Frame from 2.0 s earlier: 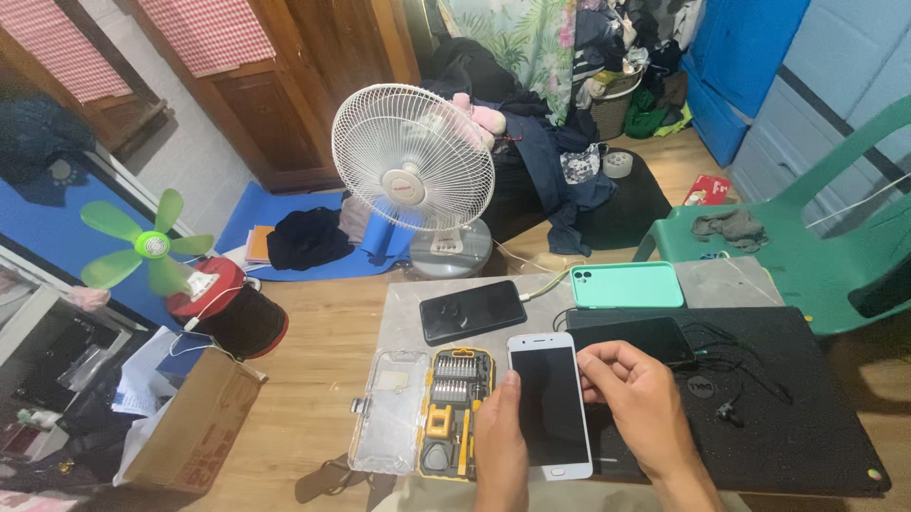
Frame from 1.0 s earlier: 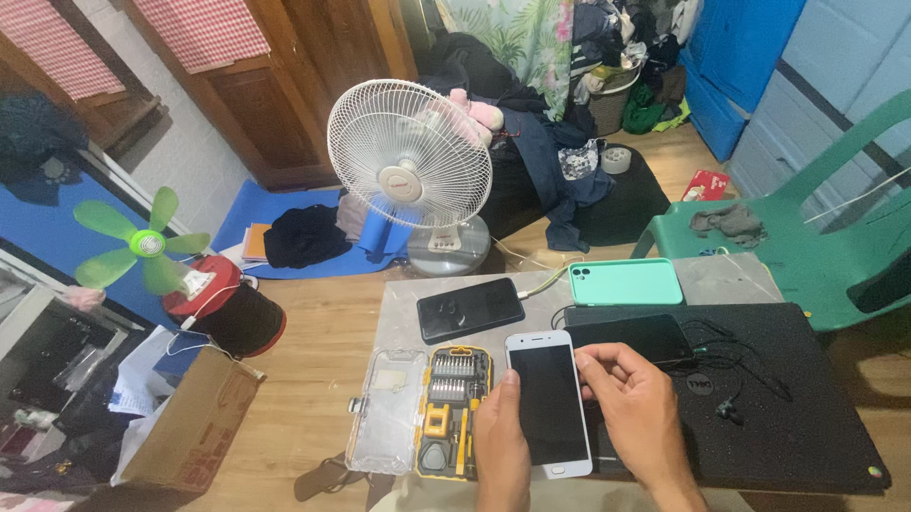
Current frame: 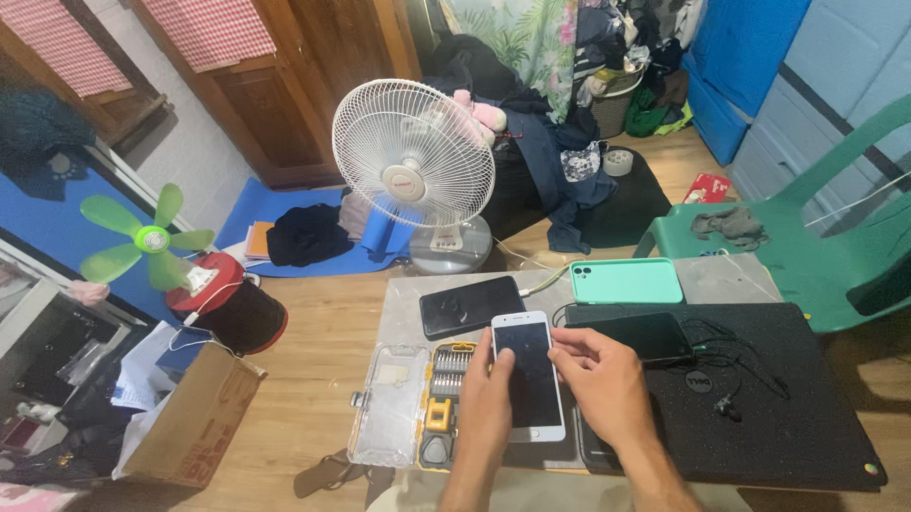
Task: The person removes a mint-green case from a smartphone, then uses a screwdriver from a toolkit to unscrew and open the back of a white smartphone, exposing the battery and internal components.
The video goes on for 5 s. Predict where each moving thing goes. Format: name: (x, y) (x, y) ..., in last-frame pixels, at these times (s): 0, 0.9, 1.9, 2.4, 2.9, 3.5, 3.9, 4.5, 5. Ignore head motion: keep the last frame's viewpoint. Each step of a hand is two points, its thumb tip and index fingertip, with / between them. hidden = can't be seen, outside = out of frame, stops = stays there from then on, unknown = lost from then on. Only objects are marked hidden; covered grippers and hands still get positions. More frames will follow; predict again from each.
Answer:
white smartphone: (528, 375) (586, 380) (534, 378) stops
left hand: (505, 353)/(490, 332) (582, 374)/(537, 324) (544, 402)/(507, 357) (567, 442)/(523, 375) (554, 448)/(532, 377) (562, 441)/(529, 381) (562, 439)/(529, 381) (562, 426)/(529, 374) (561, 434)/(532, 379)
right hand: (552, 354)/(553, 334) (610, 357)/(605, 333) (552, 362)/(553, 340) (546, 365)/(551, 349) (539, 374)/(553, 366) (578, 381)/(575, 357) (608, 386)/(608, 361) (635, 401)/(631, 376) (629, 393)/(624, 365)

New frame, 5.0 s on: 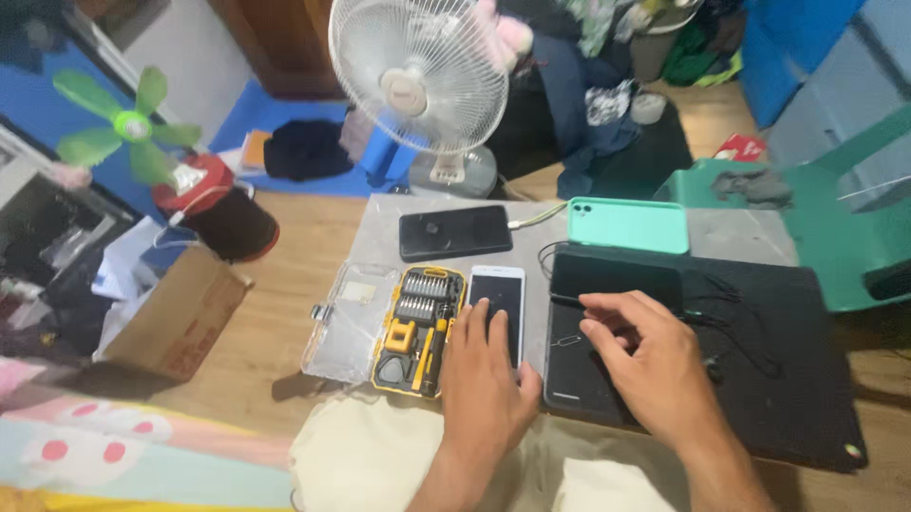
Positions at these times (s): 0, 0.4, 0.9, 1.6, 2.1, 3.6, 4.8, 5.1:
mint-green phone case: (626, 225) (626, 225) (626, 225) (598, 235) (603, 210) (515, 289) (562, 308) (558, 301)
black smartphone: (616, 282) (616, 282) (616, 282) (616, 282) (616, 282) (600, 281) (570, 287) (568, 289)
left hand: (522, 370)/(496, 317) (521, 373)/(494, 318) (529, 367)/(492, 315) (540, 336)/(511, 283) (536, 336)/(511, 286) (517, 311)/(474, 257) (562, 328)/(530, 262) (564, 325)/(529, 259)
right hand: (590, 329)/(588, 304) (587, 326)/(587, 301) (610, 275)/(610, 255) (605, 219)/(606, 212) (610, 187)/(612, 186) (599, 321)/(599, 249) (585, 334)/(554, 276) (581, 335)/(546, 279)

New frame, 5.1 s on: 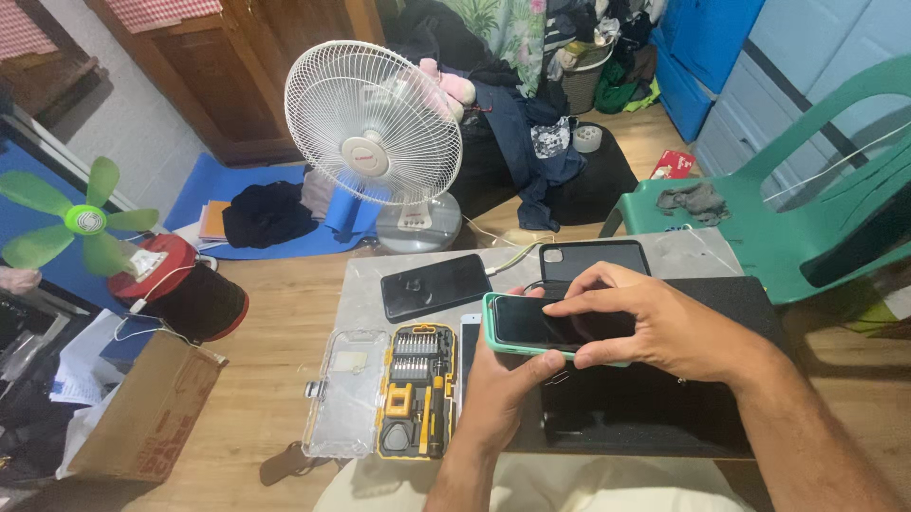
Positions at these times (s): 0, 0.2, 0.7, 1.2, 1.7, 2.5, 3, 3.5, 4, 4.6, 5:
mint-green phone case: (552, 336) (554, 334) (549, 323) (543, 319) (537, 312) (496, 314) (502, 309) (501, 313) (488, 316) (511, 325) (527, 327)
black smartphone: (561, 324) (560, 324) (555, 315) (548, 313) (542, 306) (499, 311) (506, 306) (505, 310) (492, 313) (515, 322) (532, 324)
black wired earphones: (675, 356) (675, 356) (675, 356) (657, 350) (660, 323) (659, 308) (664, 309) (661, 308) (629, 315) (635, 314) (682, 311)
left hand: (559, 359)/(521, 289) (560, 356)/(505, 283) (543, 342)/(509, 282) (547, 333)/(515, 280) (539, 323)/(512, 276) (511, 318)/(494, 266) (523, 312)/(501, 262) (520, 316)/(498, 266) (505, 318)/(482, 271) (525, 327)/(503, 277) (545, 330)/(520, 278)
right hand: (576, 368)/(539, 312) (576, 372)/(538, 312) (638, 331)/(624, 296) (631, 330)/(624, 326) (627, 325)/(624, 307) (581, 339)/(579, 346) (590, 330)/(588, 341) (592, 332)/(592, 342) (642, 297)/(641, 285) (650, 302)/(653, 287) (615, 315)/(579, 303)

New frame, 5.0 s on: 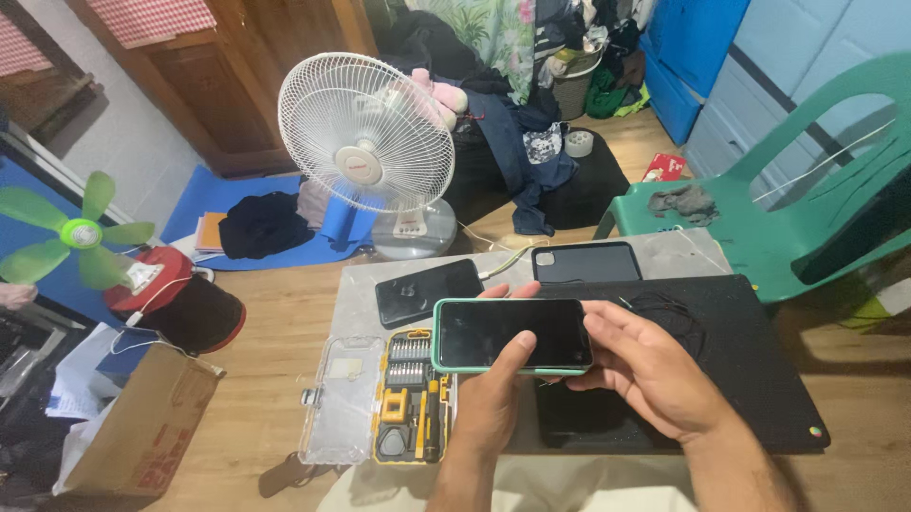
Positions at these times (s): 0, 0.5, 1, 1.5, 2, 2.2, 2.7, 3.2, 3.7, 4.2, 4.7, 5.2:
mint-green phone case: (511, 336) (536, 331) (542, 335) (538, 335) (547, 338) (549, 337) (547, 338) (552, 267) (568, 281) (595, 349) (586, 339) (603, 348)
black smartphone: (514, 333) (536, 330) (542, 335) (538, 335) (547, 338) (549, 337) (547, 338) (552, 265) (568, 280) (594, 347) stops
left hand: (527, 338)/(502, 286) (457, 321)/(468, 278) (478, 338)/(480, 286) (479, 337)/(480, 292) (479, 319)/(504, 316) (483, 322)/(505, 328) (482, 326)/(504, 333) (532, 305)/(492, 237) (552, 325)/(523, 249) (592, 419)/(541, 348) (551, 347)/(626, 368) (620, 404)/(583, 370)
right hand: (597, 321)/(562, 310) (616, 322)/(594, 310) (611, 325)/(595, 316) (598, 338)/(590, 307) (602, 308)/(594, 306) (594, 299)/(591, 302) (586, 296)/(582, 300) (597, 298)/(592, 229) (611, 319)/(602, 254) (630, 354)/(597, 279) (599, 300)/(585, 282) (632, 271)/(594, 284)

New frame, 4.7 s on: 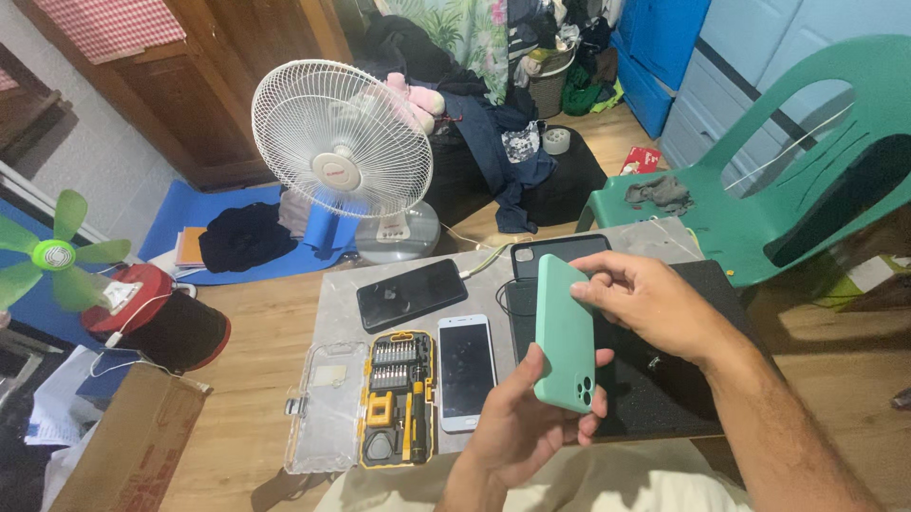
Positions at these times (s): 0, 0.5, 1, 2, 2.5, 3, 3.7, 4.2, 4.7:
mint-green phone case: (565, 334) (582, 342) (596, 379) (610, 368) stops
black smartphone: (573, 342) (573, 342) (596, 379) (610, 368) stops
left hand: (530, 343)/(605, 360) (599, 396)/(565, 365) (592, 432)/(543, 357) (632, 417)/(564, 348) (611, 450)/(563, 366) (599, 442)/(583, 416) (587, 429)/(575, 403) (505, 409)/(494, 388) (414, 411)/(397, 384)
right hand: (576, 294)/(563, 278) (605, 265)/(571, 280) (616, 338)/(606, 323) (614, 361)/(598, 330) (614, 372)/(601, 341) (626, 363)/(606, 340) (610, 352)/(597, 335) (592, 363)/(591, 340) (542, 391)/(547, 374)

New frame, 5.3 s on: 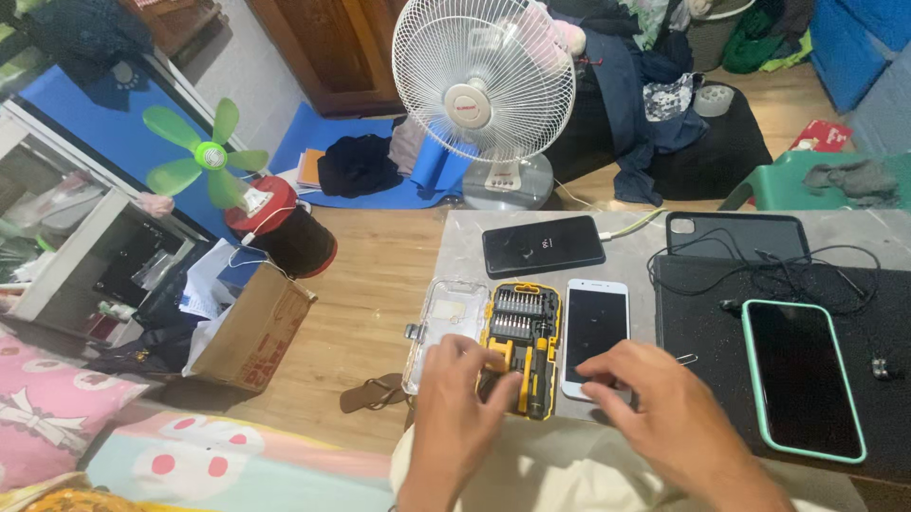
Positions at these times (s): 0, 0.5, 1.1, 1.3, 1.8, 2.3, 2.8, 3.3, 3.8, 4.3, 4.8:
black and yellow screwdriver: (538, 370) (538, 370) (538, 370) (538, 370) (538, 365) (535, 361) (555, 367) (574, 368) (590, 364) (591, 375) (590, 343)
left hand: (516, 381)/(496, 367) (544, 393)/(518, 389) (543, 390)/(516, 392) (544, 395)/(518, 393) (546, 397)/(517, 386) (536, 383)/(512, 383) (561, 394)/(530, 393) (578, 402)/(551, 396) (603, 408)/(577, 391) (562, 331)/(577, 321) (555, 309)/(561, 308)
right hand: (584, 388)/(586, 367) (621, 363)/(626, 348) (640, 363)/(641, 348) (646, 363)/(647, 355) (645, 367)/(649, 359) (608, 383)/(607, 370) (568, 379)/(554, 387) (577, 374)/(567, 386) (600, 363)/(590, 375) (596, 378)/(588, 388) (621, 358)/(612, 346)

